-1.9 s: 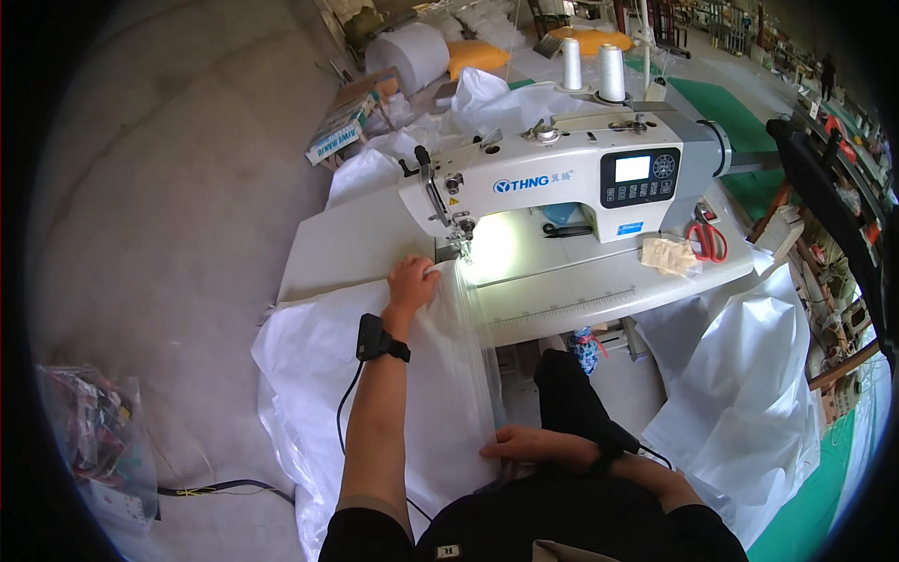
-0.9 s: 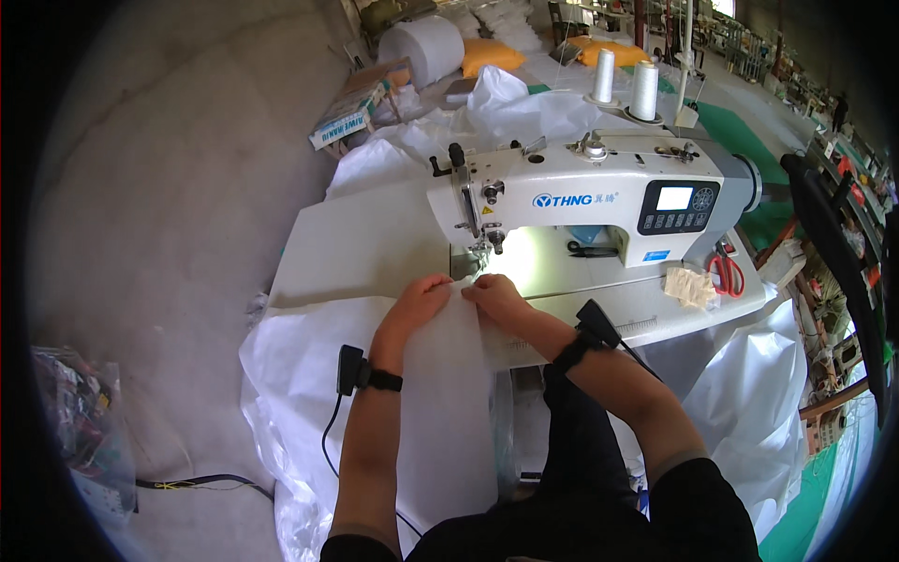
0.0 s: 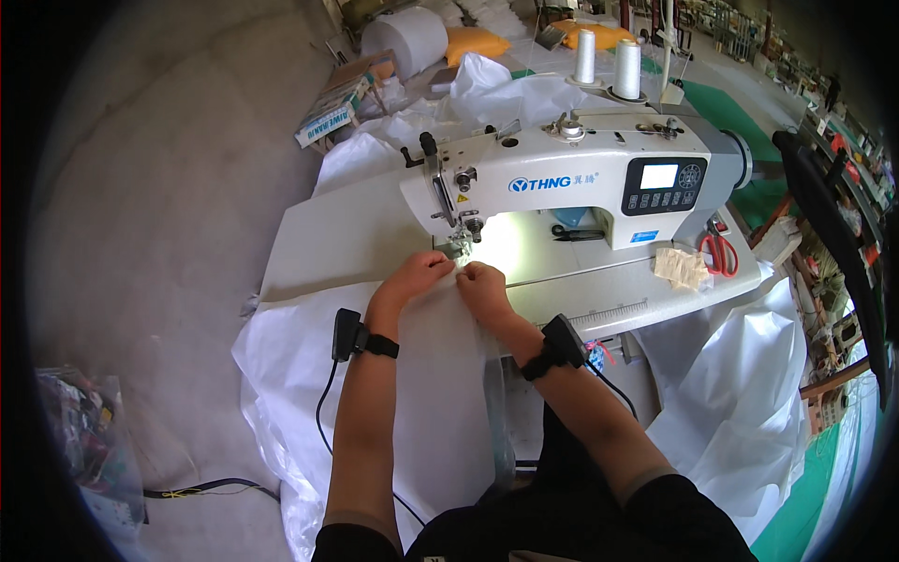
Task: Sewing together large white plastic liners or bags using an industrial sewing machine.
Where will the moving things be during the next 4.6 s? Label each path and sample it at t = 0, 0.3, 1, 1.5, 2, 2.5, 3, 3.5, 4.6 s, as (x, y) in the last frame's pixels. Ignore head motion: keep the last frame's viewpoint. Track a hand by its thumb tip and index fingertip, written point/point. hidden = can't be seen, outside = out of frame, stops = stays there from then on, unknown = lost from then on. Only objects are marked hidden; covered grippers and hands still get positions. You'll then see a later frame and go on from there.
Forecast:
large white plastic liner: (377, 393) (375, 393) (375, 386) (375, 397) (370, 389) (368, 383) (362, 374) (358, 368) (363, 336)
left hand: (451, 266)/(447, 275) (455, 263)/(451, 272) (458, 261)/(460, 269) (469, 262)/(466, 271) (466, 261)/(457, 271) (466, 266)/(459, 259) (469, 283)/(469, 267) (463, 278)/(467, 268) (463, 279)/(462, 267)
right hand: (458, 273)/(462, 279) (458, 275)/(463, 281) (463, 291)/(467, 274) (501, 319)/(507, 312) (472, 284)/(476, 287) (481, 318)/(479, 292) (473, 311)/(474, 310) (472, 309)/(472, 307) (482, 220)/(474, 229)

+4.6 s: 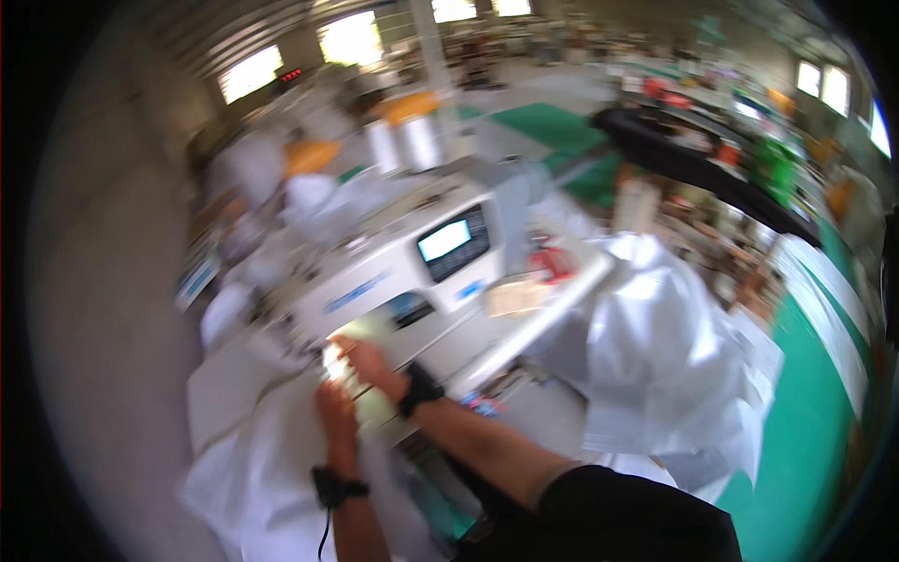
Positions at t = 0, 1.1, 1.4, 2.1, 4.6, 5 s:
large white plastic liner: (288, 471) (292, 493) (296, 499) (281, 420) (305, 556) (299, 549)
left hand: (346, 392)/(340, 382) (349, 387)/(344, 383) (347, 397)/(341, 388) (263, 411)/(260, 400) outside outside
right hand: (336, 338)/(335, 347) (362, 377)/(356, 373) (410, 445)/(408, 436) (404, 492)/(393, 482) outside outside/(335, 556)

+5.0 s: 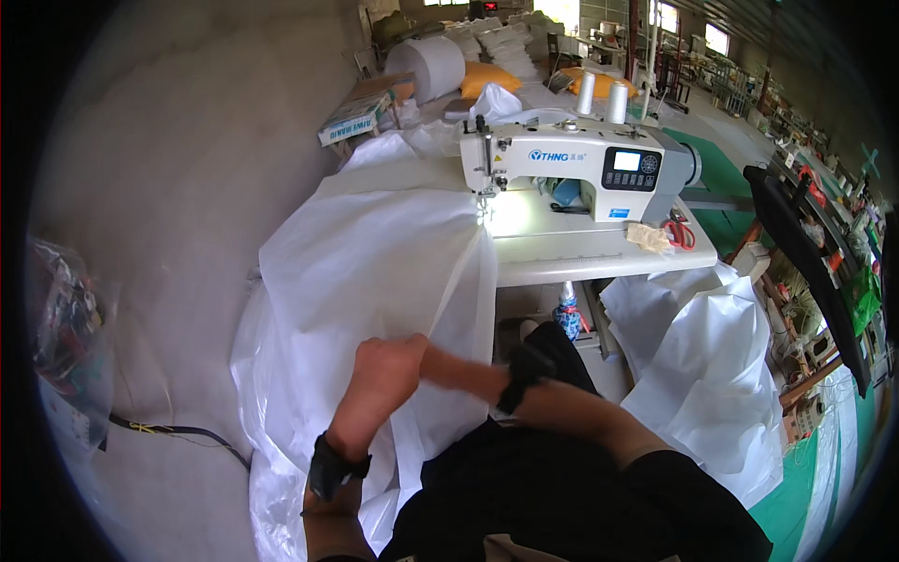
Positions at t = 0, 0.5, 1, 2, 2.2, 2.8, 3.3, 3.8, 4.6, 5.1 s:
large white plastic liner: (372, 316) (381, 321) (384, 326) (384, 312) (379, 310) (383, 318) (379, 307) (381, 282) (386, 258) (384, 245)
left hand: (413, 361)/(411, 361) (447, 391)/(451, 390) (395, 355)/(400, 358) (467, 374)/(460, 383) (474, 367)/(466, 377) (505, 387)/(495, 394) (497, 361)/(489, 367) (485, 324)/(479, 329) (374, 247)/(366, 235) (413, 274)/(401, 253)
right hand: (399, 360)/(388, 349) (470, 394)/(491, 388) (480, 391)/(460, 386) (476, 402)/(465, 403) (444, 341)/(437, 338) (487, 257)/(495, 250) (490, 285)/(497, 260) (491, 287)/(496, 260) (487, 245)/(490, 240) (472, 317)/(467, 321)

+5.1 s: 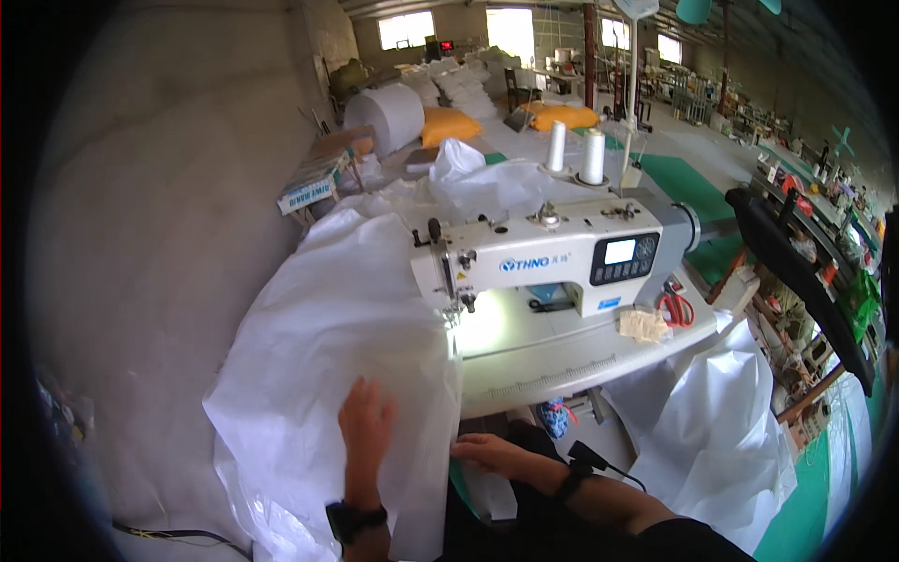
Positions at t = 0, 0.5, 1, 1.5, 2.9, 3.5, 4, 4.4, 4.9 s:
large white plastic liner: (344, 372) (339, 378) (340, 391) (341, 407) (336, 451) (349, 459) (353, 459) (343, 456) (350, 487)
left hand: (381, 399)/(365, 377) (348, 367)/(341, 348) (338, 346)/(334, 329) (383, 455)/(372, 444) (454, 547)/(434, 539) (476, 533)/(473, 521) (320, 479)/(323, 463) (311, 462)/(315, 444) (311, 474)/(322, 457)
right hand: (453, 447)/(448, 443) (410, 479)/(398, 476) (427, 505)/(416, 485) (438, 476)/(431, 471) outside (480, 502)/(470, 493) (430, 422)/(425, 417) (402, 382)/(402, 384) (372, 463)/(373, 463)

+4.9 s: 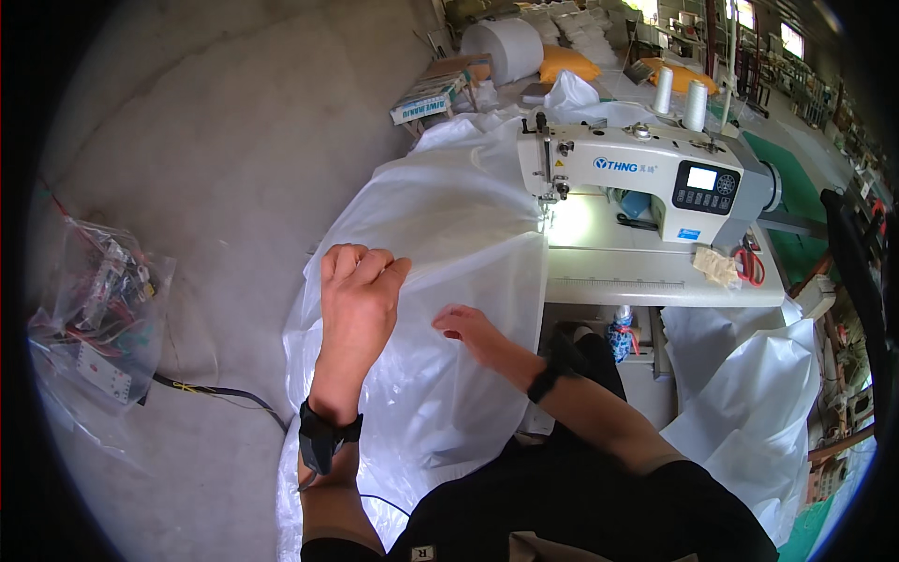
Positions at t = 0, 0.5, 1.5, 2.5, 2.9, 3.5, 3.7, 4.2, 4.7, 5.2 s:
large white plastic liner: (419, 302) (435, 294) (425, 304) (449, 269) (442, 266) (443, 281) (427, 291) (428, 295) (427, 284) (430, 268)
left hand: (388, 284)/(404, 265) (448, 389)/(444, 388) (512, 409)/(500, 404) (472, 389)/(473, 384) (481, 392)/(476, 389) (487, 409)/(478, 412) (483, 421)/(477, 423) (522, 434)/(517, 431) (525, 394)/(518, 395) (539, 351)/(540, 355)
right hand: (440, 320)/(441, 321) (437, 397)/(435, 408) (511, 425)/(521, 411) (472, 401)/(472, 389) (462, 428)/(459, 423) (463, 465)/(456, 459) (517, 412)/(502, 404) (540, 277)/(548, 258) (539, 301)/(551, 268) (540, 301)/(554, 270)

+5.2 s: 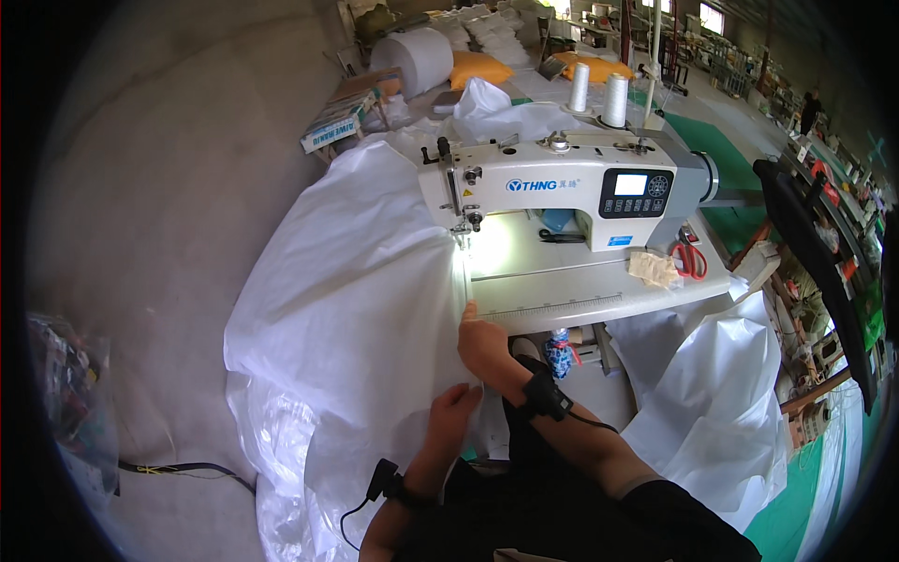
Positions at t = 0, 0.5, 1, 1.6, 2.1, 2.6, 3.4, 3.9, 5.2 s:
large white plastic liner: (348, 323) (349, 320) (351, 318) (348, 310) (347, 309) (337, 318) (328, 361) (344, 343) (352, 331)
left hand: (477, 392)/(479, 394) (445, 371)/(434, 354) (382, 321)/(370, 299) (372, 279)/(364, 261) (373, 279)/(358, 259) (295, 329)/(291, 301) (486, 477)/(489, 466) (384, 316)/(368, 299) (305, 324)/(306, 318)
right hand: (470, 336)/(479, 301) (468, 339)/(478, 304) (467, 319)/(473, 291) (467, 282)/(470, 268) (468, 282)/(469, 265) (469, 278)/(469, 269) (460, 387)/(463, 393) (417, 436)/(413, 430) (432, 422)/(429, 419)

